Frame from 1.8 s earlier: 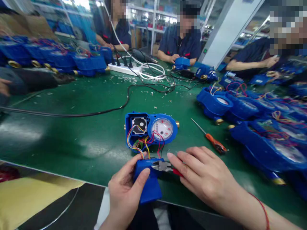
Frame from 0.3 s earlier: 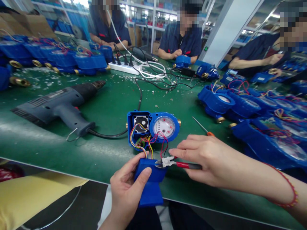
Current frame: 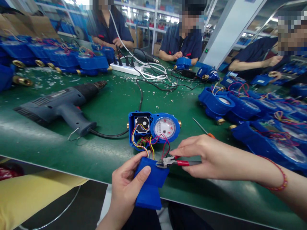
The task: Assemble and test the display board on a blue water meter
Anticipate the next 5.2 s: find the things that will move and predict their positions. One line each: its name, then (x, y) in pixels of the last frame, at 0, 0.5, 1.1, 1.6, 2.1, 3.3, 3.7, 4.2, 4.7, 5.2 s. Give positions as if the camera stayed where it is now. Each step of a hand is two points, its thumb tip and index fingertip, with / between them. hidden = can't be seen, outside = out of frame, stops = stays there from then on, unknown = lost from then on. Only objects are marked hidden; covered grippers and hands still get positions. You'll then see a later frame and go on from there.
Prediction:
left hand: (150, 164)/(146, 153) (147, 161)/(147, 151) (146, 161)/(147, 151) (146, 160)/(146, 151) (144, 162)/(143, 152) (152, 165)/(148, 163) (152, 166)/(147, 166) (152, 167)/(148, 167) (153, 165)/(147, 165) (151, 166)/(145, 166)
right hand: (185, 163)/(170, 163) (182, 152)/(165, 143) (172, 154)/(160, 147) (172, 154)/(163, 149) (180, 149)/(168, 139) (187, 184)/(173, 160) (182, 177)/(170, 160) (188, 174)/(174, 158) (186, 184)/(172, 160) (183, 189)/(169, 162)

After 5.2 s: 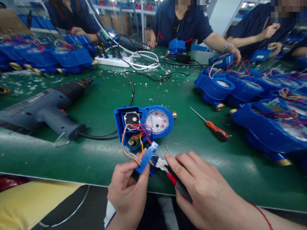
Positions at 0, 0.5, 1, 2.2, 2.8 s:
left hand: (146, 164)/(138, 165) (146, 165)/(140, 166) (144, 167)/(139, 168) (144, 167)/(141, 167) (146, 163)/(126, 161)
right hand: (181, 184)/(165, 158) (183, 185)/(164, 160) (182, 184)/(163, 162) (184, 178)/(163, 162) (193, 158)/(184, 143)

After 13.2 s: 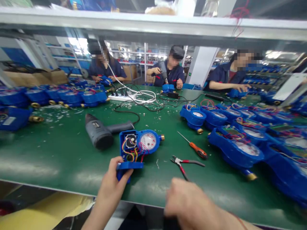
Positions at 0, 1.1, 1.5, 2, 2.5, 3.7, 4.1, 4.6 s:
left hand: (129, 167)/(122, 163) (140, 168)/(137, 163) (138, 169)/(136, 163) (139, 168)/(134, 163) (139, 169)/(134, 164) stops
right hand: (170, 195)/(167, 199) (171, 182)/(159, 168) (168, 183)/(155, 167) (167, 184)/(154, 169) (165, 186)/(154, 170) (165, 185)/(153, 169) (163, 185)/(154, 170) (166, 186)/(154, 168)

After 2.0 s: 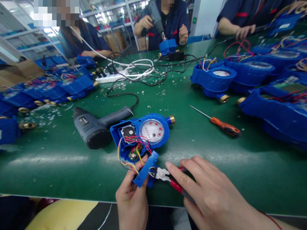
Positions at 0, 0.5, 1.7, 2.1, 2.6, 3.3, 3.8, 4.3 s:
right hand: (190, 188)/(169, 168) (188, 189)/(169, 169) (188, 189)/(167, 169) (185, 188)/(168, 170) (189, 190)/(168, 169) (184, 187)/(165, 170) (188, 177)/(166, 159) (186, 189)/(164, 169)

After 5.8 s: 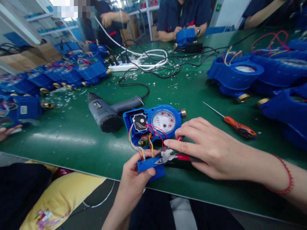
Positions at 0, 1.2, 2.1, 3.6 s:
left hand: (155, 167)/(155, 155) (158, 172)/(153, 163) (160, 169)/(155, 165) (150, 162)/(149, 161)
right hand: (189, 151)/(167, 143) (177, 148)/(163, 147) (174, 149)/(164, 147) (216, 147)/(199, 138)

